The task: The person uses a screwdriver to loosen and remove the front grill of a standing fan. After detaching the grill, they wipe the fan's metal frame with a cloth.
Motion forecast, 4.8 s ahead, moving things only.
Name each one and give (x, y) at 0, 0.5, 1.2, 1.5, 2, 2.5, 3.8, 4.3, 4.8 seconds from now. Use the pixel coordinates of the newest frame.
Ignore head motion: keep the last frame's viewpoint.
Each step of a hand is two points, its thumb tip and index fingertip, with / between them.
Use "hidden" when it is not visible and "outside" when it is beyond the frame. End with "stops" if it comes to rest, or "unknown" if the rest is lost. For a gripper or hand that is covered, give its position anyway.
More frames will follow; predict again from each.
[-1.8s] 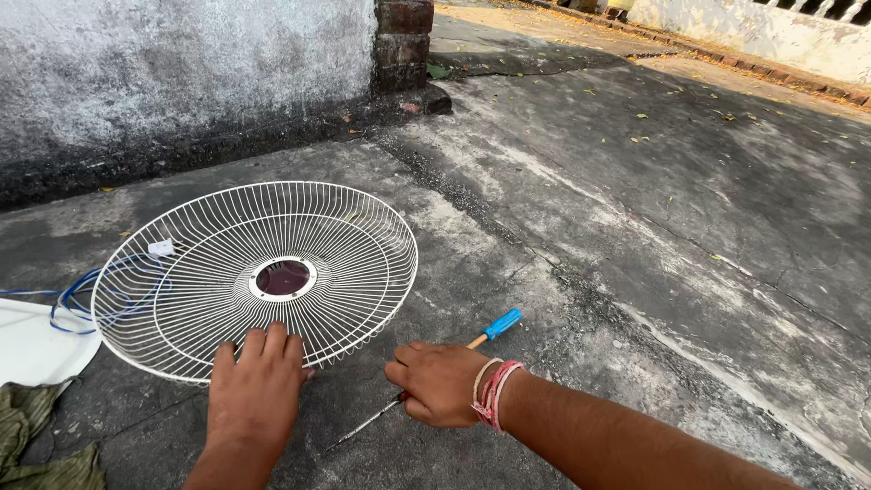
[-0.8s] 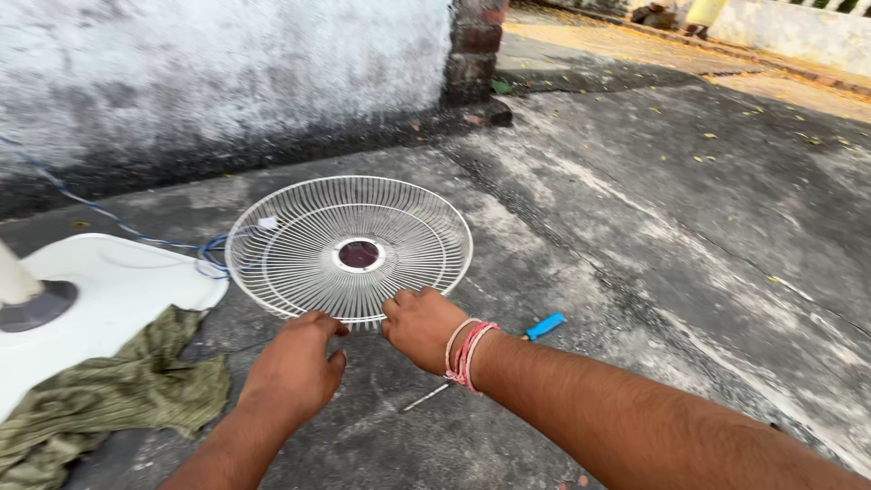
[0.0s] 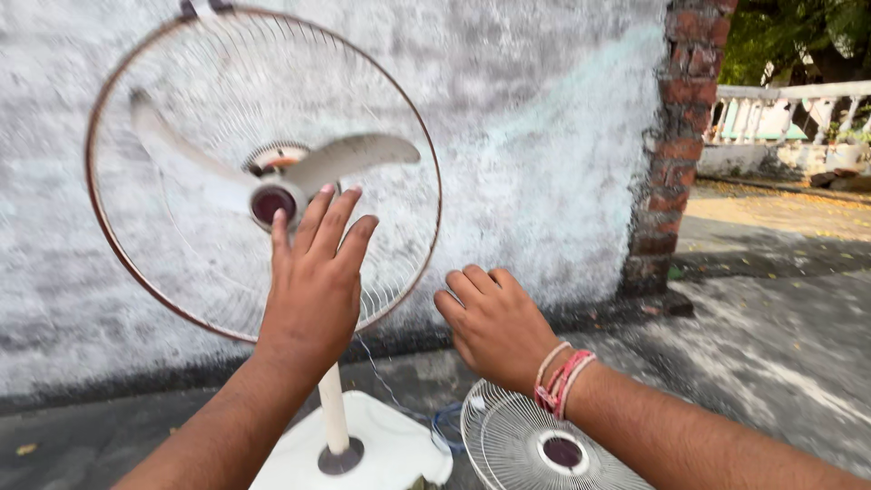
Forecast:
brown fan guard rim ring: (265, 174) (265, 174) (265, 174) (344, 221) (346, 226) (350, 241) (347, 281) (346, 282) (314, 291)
left hand: (348, 262)/(366, 222) (196, 112)/(169, 47) (229, 122)/(205, 67) (232, 120)/(218, 77) (237, 98)/(240, 99) (244, 109)/(245, 108) (183, 148)/(182, 169) (220, 112)/(210, 86) (205, 108)/(205, 111)
right hand: (461, 328)/(450, 301) (381, 148)/(375, 121) (362, 101)/(361, 69) (363, 107)/(362, 102) (351, 105)/(363, 110) (296, 101)/(304, 106) (292, 78)/(300, 90) (289, 80)/(299, 92) (336, 80)/(312, 74)

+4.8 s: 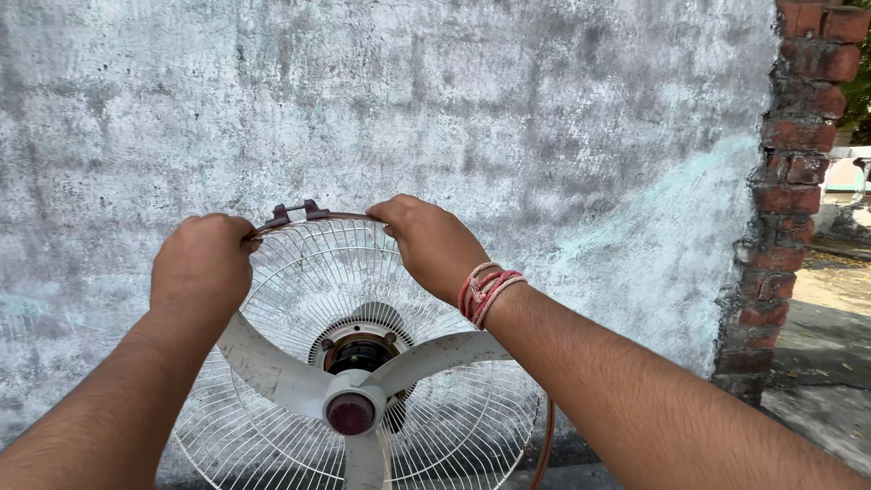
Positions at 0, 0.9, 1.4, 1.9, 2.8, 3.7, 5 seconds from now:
brown fan guard rim ring: (347, 388) (307, 403) (394, 489) outside outside outside outside
left hand: (249, 245)/(249, 245) (276, 211)/(278, 217) (336, 307)/(327, 296) outside outside outside outside
right hand: (402, 224)/(373, 212) (451, 257)/(445, 247) (595, 374)/(590, 369) outside outside outside outside

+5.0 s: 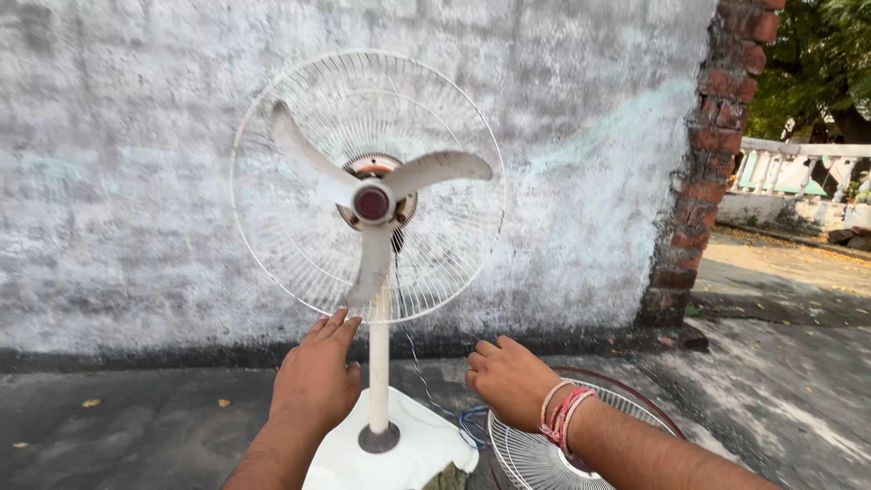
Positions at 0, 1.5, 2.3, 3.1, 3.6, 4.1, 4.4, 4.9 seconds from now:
green striped cloth: (446, 479) (446, 479) (446, 479) (446, 479) outside (403, 486) outside outside
left hand: (347, 370)/(353, 315) (331, 251)/(353, 205) (371, 312)/(373, 261) outside outside (409, 482)/(410, 456) outside/(453, 481) outside
right hand: (494, 392)/(488, 385) (498, 214)/(472, 178) (478, 261)/(472, 224) outside outside (429, 456)/(422, 450) (500, 474)/(492, 466) outside

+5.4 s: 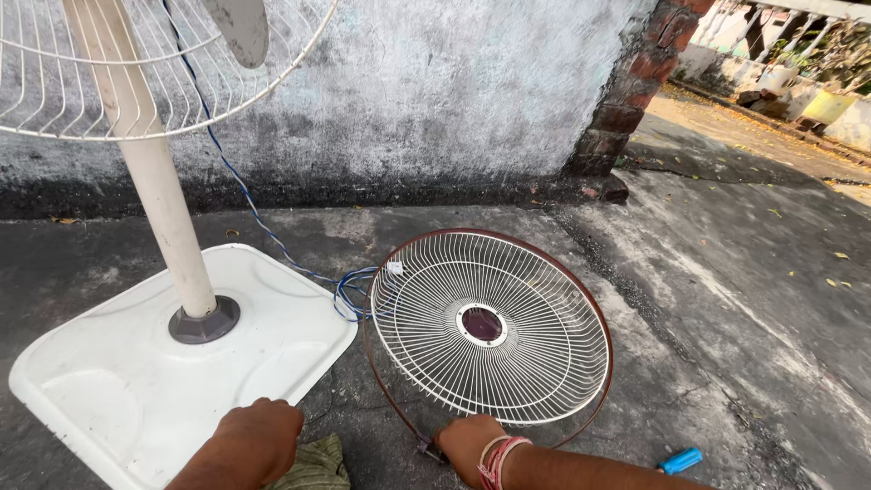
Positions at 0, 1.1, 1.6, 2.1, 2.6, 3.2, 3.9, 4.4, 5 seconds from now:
brown fan guard rim ring: (487, 343) (376, 282) (361, 291) (355, 299) (348, 301) (342, 294) (322, 292) stops
left hand: (277, 448)/(292, 436) (314, 316)/(306, 296) (305, 335)/(303, 319) (317, 342)/(313, 334) (322, 332)/(319, 326) (312, 329)/(325, 297) (354, 318)/(347, 285) (351, 311)/(342, 280) (349, 306)/(341, 279)
right hand: (473, 476)/(457, 453) (385, 333)/(362, 308) (370, 339)/(348, 341) (369, 343)/(351, 344) (372, 319)/(349, 310) (365, 317)/(339, 281) (394, 300)/(392, 282) (387, 289)/(398, 283) (396, 282)/(389, 262)

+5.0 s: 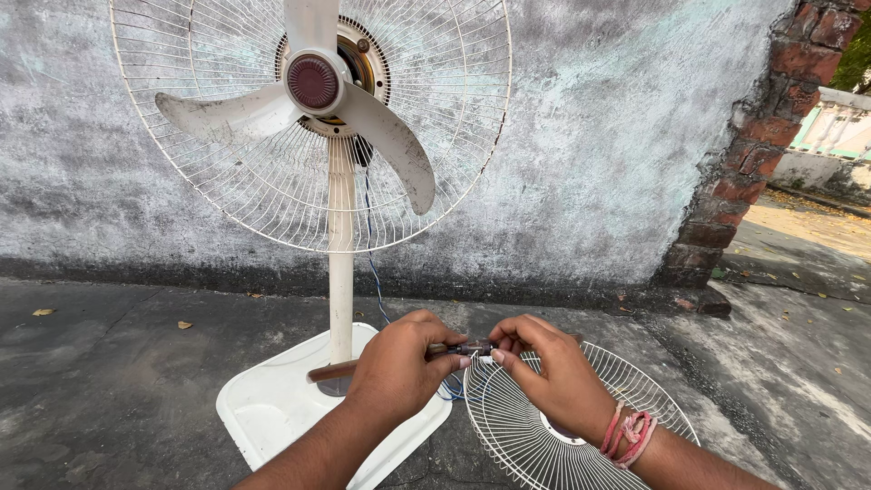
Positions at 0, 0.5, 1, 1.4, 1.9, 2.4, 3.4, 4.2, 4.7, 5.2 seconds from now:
left hand: (467, 367)/(462, 349) (468, 368)/(464, 351) (473, 365)/(468, 346) (475, 376)/(479, 327) (474, 373)/(476, 347) stops
right hand: (497, 356)/(492, 341) (495, 359)/(497, 349) (492, 358)/(494, 347) (483, 368)/(488, 360) (484, 346)/(490, 375) (485, 362)/(487, 357) (486, 354)/(491, 360) (484, 363)/(485, 353) (479, 354)/(481, 355) (480, 345)/(485, 354)

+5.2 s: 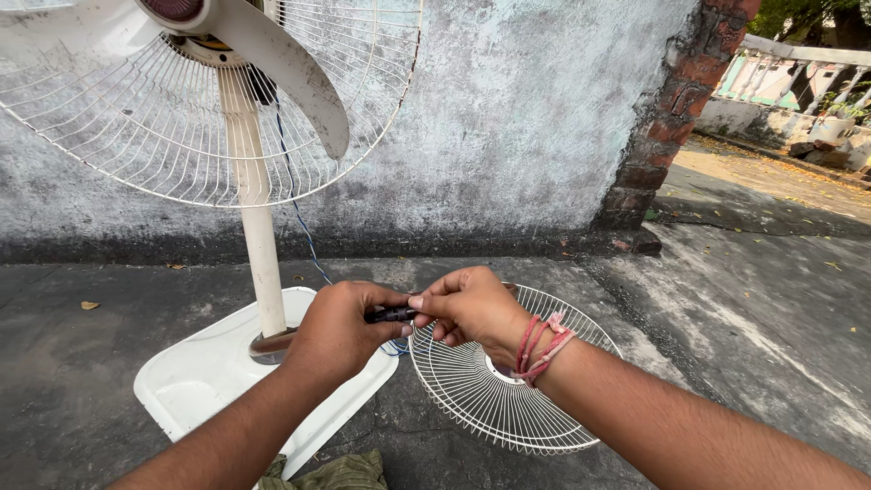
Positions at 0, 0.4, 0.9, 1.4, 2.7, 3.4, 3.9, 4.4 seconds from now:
brown fan guard rim ring: (386, 316) (387, 317) (388, 317) (389, 316) (394, 314) (396, 316) (402, 325) (441, 375)
left hand: (412, 332)/(413, 307) (410, 332)/(410, 304) (414, 333)/(414, 306) (411, 334)/(414, 307) (413, 339)/(415, 310) (415, 342)/(415, 316) (426, 381)/(431, 349) (424, 489)/(428, 446)
right hand: (415, 300)/(421, 308) (416, 313)/(421, 303) (421, 316)/(422, 315) (419, 304)/(428, 331) (426, 302)/(435, 328) (441, 313)/(442, 319) (459, 334)/(447, 329) (463, 422)/(452, 428)

